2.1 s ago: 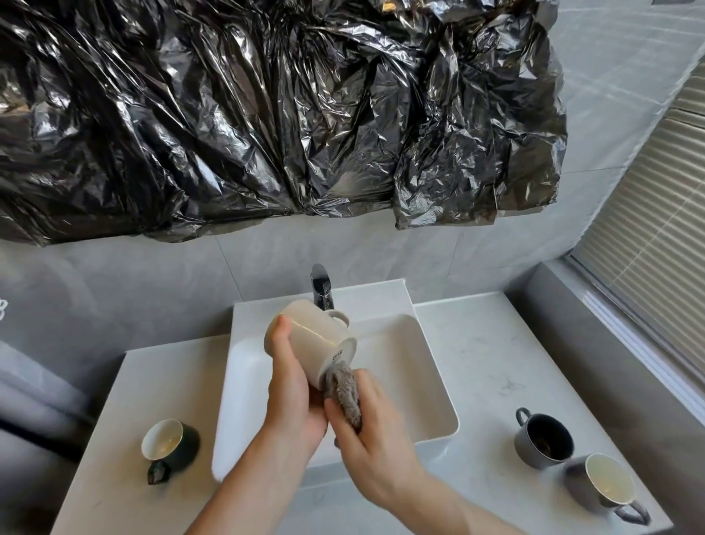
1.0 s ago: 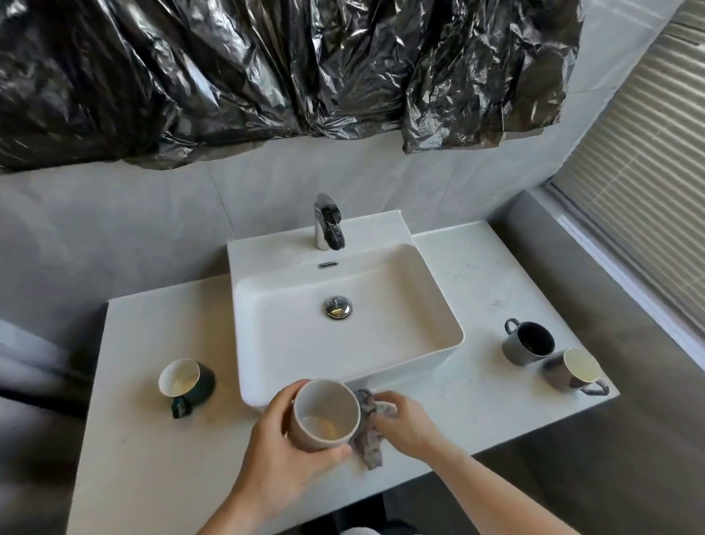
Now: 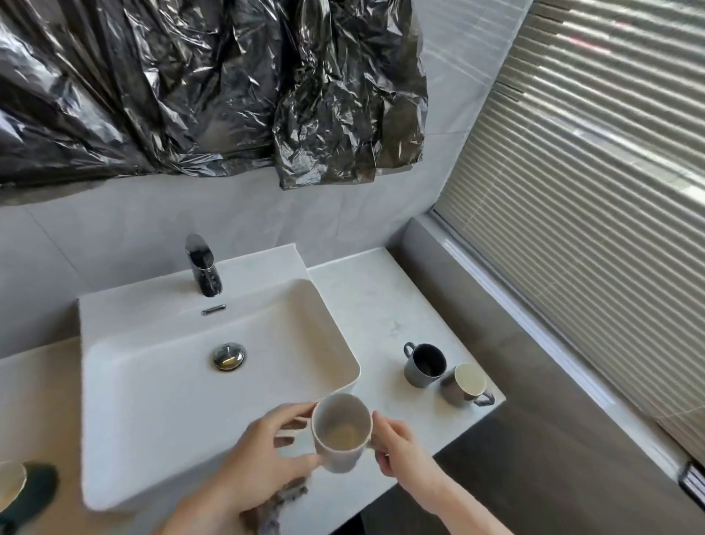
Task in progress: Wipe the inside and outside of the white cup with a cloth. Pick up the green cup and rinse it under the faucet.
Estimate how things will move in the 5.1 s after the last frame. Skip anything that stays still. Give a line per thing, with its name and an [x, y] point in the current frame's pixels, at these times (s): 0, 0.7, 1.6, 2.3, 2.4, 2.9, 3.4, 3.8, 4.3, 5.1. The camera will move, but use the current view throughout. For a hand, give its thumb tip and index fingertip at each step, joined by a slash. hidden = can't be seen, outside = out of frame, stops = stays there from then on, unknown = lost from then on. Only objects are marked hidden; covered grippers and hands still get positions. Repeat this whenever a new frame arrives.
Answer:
white cup: [342, 431] [409, 387] [423, 394] [408, 402] [408, 402] [408, 402] hidden hidden hidden hidden
green cup: [22, 492] [22, 492] [22, 492] [22, 492] [15, 494] [5, 500] [102, 387] [191, 342] [218, 322] [221, 326]
left hand: [323, 464]/[320, 410] [307, 449]/[290, 412] [298, 444]/[288, 406] outside outside outside [48, 406]/[62, 427] [166, 347]/[175, 364] [192, 326]/[205, 340] [197, 334]/[206, 344]
right hand: [374, 408]/[374, 445] [430, 382]/[440, 402] [445, 409]/[441, 390] [223, 470]/[219, 438] [226, 474]/[221, 444] [218, 447]/[220, 445] [227, 314]/[224, 309] [214, 260]/[206, 263] [210, 257]/[204, 256] [277, 293]/[275, 282]

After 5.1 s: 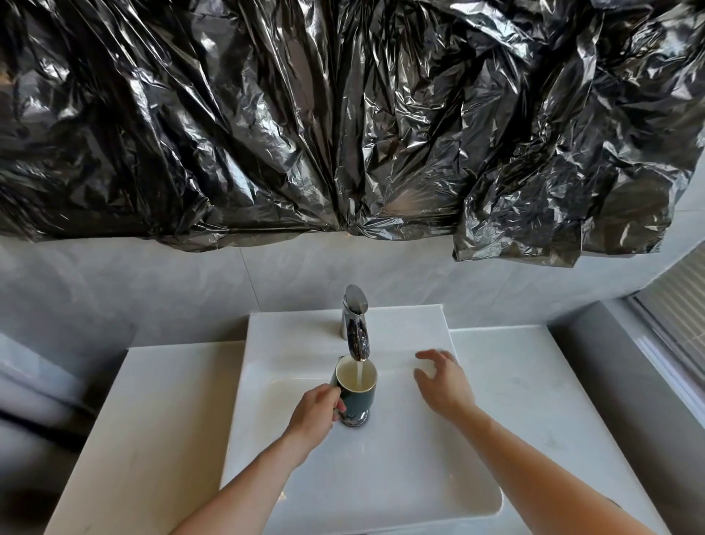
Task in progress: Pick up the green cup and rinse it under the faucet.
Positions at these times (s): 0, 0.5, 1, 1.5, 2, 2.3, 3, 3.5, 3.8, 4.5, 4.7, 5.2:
green cup: [355, 385] [355, 387] [358, 386] [357, 394] [364, 396] [373, 403] [366, 401] [357, 403] [349, 393] [347, 384] stops
left hand: [335, 394]/[341, 410] [337, 393]/[343, 412] [341, 393]/[347, 413] [339, 401]/[343, 419] [346, 404]/[349, 422] [356, 409]/[358, 424] [350, 411]/[350, 428] [340, 416]/[340, 434] [334, 412]/[333, 425] [337, 399]/[340, 412] [341, 398]/[343, 408] [342, 390]/[345, 407]
right hand: [419, 371]/[419, 355] [473, 447]/[472, 405] stops

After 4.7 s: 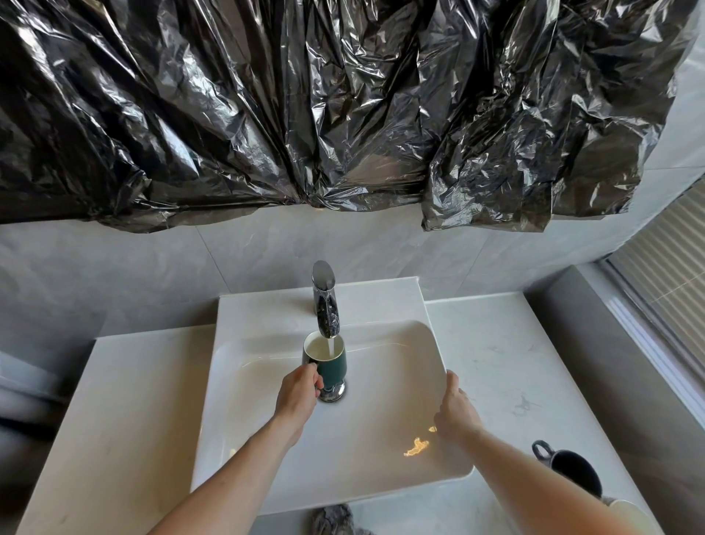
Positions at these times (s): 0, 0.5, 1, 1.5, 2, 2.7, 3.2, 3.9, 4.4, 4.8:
left hand: [313, 375]/[315, 385] [315, 368]/[317, 384] [302, 367]/[303, 382] [301, 375]/[298, 384] [299, 376]/[298, 385] [323, 350]/[337, 365] [329, 349]/[337, 363] [319, 351]/[325, 355] [333, 347]/[330, 358] [319, 345]/[331, 357]
right hand: [447, 413]/[446, 376] [448, 413]/[446, 375] [448, 415]/[444, 380] [354, 360]/[362, 347] [330, 358]/[331, 368] [320, 374]/[346, 343] [342, 357]/[347, 349] [337, 353]/[337, 360] [344, 363]/[358, 340] [342, 354]/[333, 347]

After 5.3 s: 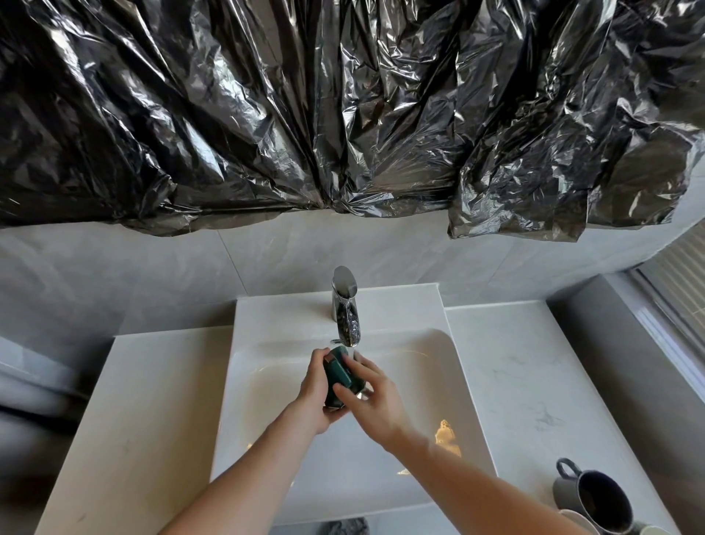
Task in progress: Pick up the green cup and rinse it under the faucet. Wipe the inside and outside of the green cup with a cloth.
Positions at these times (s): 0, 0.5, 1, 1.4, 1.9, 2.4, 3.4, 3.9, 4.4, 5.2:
green cup: [344, 377] [360, 384] [353, 374] [350, 382] [336, 387] [305, 409] [280, 425] [227, 508] outside [225, 506]
gray cloth: [346, 527] [346, 527] [346, 527] [346, 527] [346, 527] [346, 527] [346, 527] [368, 524] [359, 514] [340, 402]
left hand: [332, 352]/[353, 367] [355, 354]/[360, 365] [357, 382]/[362, 407] [336, 383]/[344, 407] [327, 382]/[327, 413] [317, 414]/[307, 426] [282, 468]/[272, 480] [207, 487]/outside outside [213, 497]/[226, 499]
right hand: [339, 387]/[342, 356] [368, 355]/[354, 367] [363, 366]/[360, 363] [358, 317]/[362, 289] [360, 347]/[356, 316] [426, 475]/[434, 490] [400, 522]/[411, 492] outside outside [261, 529]/[282, 490]

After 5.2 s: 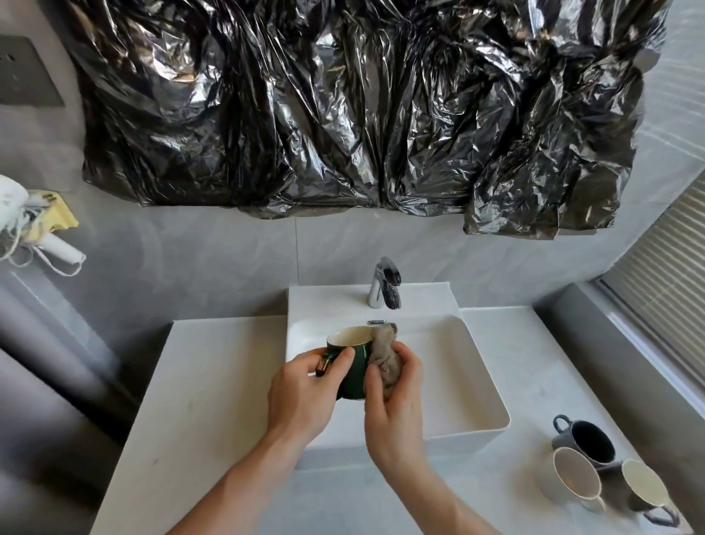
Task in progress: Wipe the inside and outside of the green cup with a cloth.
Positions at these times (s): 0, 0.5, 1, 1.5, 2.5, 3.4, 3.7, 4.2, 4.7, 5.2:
green cup: [349, 361] [355, 364] [346, 356] [372, 356] [370, 364] [369, 362] [368, 361] [381, 357] [381, 366] [366, 344]
gray cloth: [383, 357] [390, 372] [391, 360] [410, 351] [410, 356] [391, 411] [382, 412] [398, 408] [410, 433] [392, 417]
left hand: [348, 347]/[344, 364] [343, 343]/[325, 376] [357, 343]/[341, 332] [360, 323]/[360, 313] [395, 389]/[379, 337] [383, 395]/[376, 328] [372, 372]/[372, 325] [374, 380]/[384, 327] [385, 380]/[388, 337] [374, 366]/[371, 315]
right hand: [375, 371]/[389, 346] [388, 355]/[386, 343] [388, 349]/[378, 334] [412, 352]/[401, 336] [418, 350]/[396, 362] [374, 365]/[373, 380] [375, 392]/[379, 394] [396, 378]/[395, 378] [388, 390]/[393, 391] [408, 381]/[379, 353]

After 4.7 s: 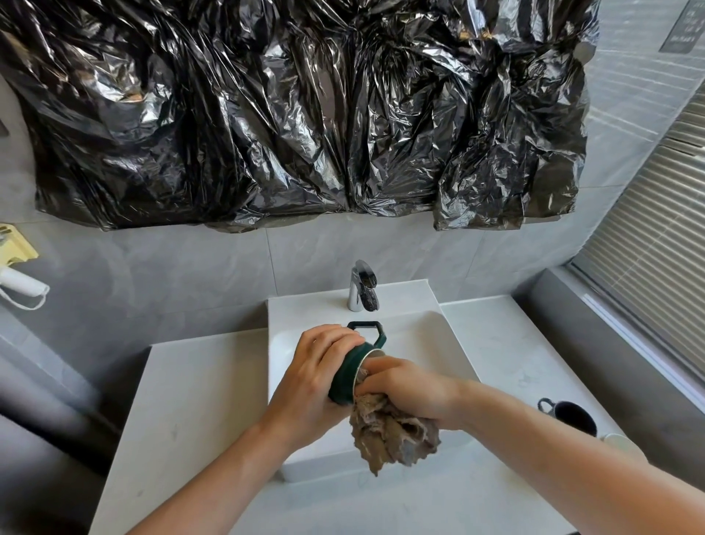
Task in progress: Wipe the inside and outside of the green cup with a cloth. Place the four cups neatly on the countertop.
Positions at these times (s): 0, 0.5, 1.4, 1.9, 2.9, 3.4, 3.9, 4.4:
green cup: [356, 371] [340, 350] [329, 353] [325, 349] [185, 473] [127, 470] [137, 414] [215, 445]
gray cloth: [391, 434] [372, 419] [372, 354] [357, 392] [264, 499] [203, 413] [214, 344] [204, 339]
left hand: [361, 383]/[361, 340] [350, 371]/[342, 320] [362, 362]/[361, 346] [349, 346]/[342, 347] [226, 488]/[176, 453] [170, 475]/[115, 453] [177, 425]/[130, 399] [230, 481]/[213, 416]
right hand: [363, 394]/[365, 394] [380, 382]/[349, 358] [375, 360]/[364, 334] [355, 375]/[340, 368] [263, 493]/[255, 495] [222, 416]/[210, 416] [214, 360]/[217, 341] [244, 390]/[241, 421]

